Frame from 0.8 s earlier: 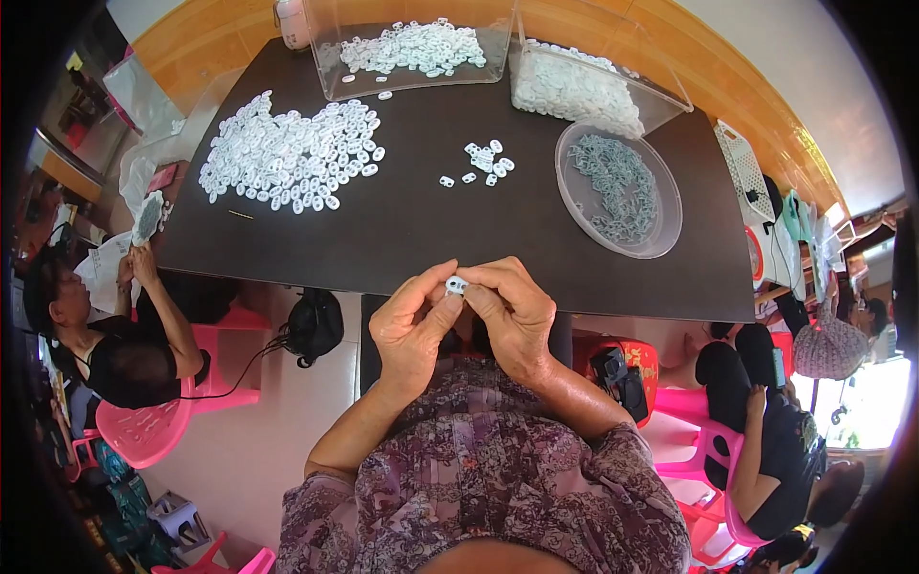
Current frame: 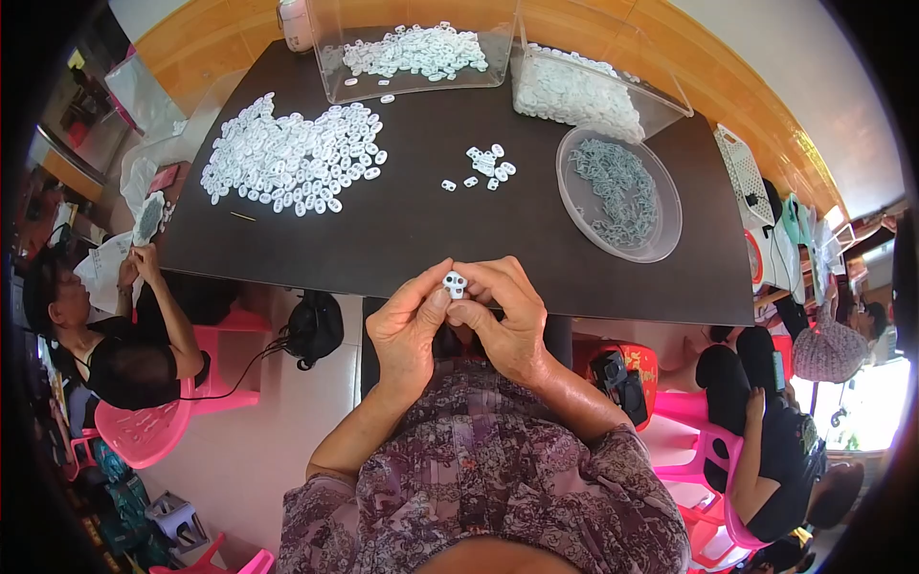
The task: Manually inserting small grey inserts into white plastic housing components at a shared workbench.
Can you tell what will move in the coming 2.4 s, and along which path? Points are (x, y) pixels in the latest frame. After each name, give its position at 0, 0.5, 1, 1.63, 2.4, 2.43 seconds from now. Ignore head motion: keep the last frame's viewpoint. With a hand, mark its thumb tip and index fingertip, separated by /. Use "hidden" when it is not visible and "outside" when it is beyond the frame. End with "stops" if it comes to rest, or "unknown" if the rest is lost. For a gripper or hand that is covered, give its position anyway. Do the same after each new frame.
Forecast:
white plastic housing with grey insert: (454, 284) (449, 291) (454, 290) (445, 298) (438, 300) (438, 301)
left hand: (445, 293)/(443, 261) (437, 293)/(438, 267) (437, 294)/(442, 267) (434, 306)/(436, 276) (423, 306)/(433, 286) (421, 305)/(431, 284)
right hand: (457, 304)/(459, 266) (449, 307)/(456, 273) (447, 306)/(460, 273) (438, 317)/(452, 280) (438, 311)/(444, 285) (437, 311)/(443, 284)

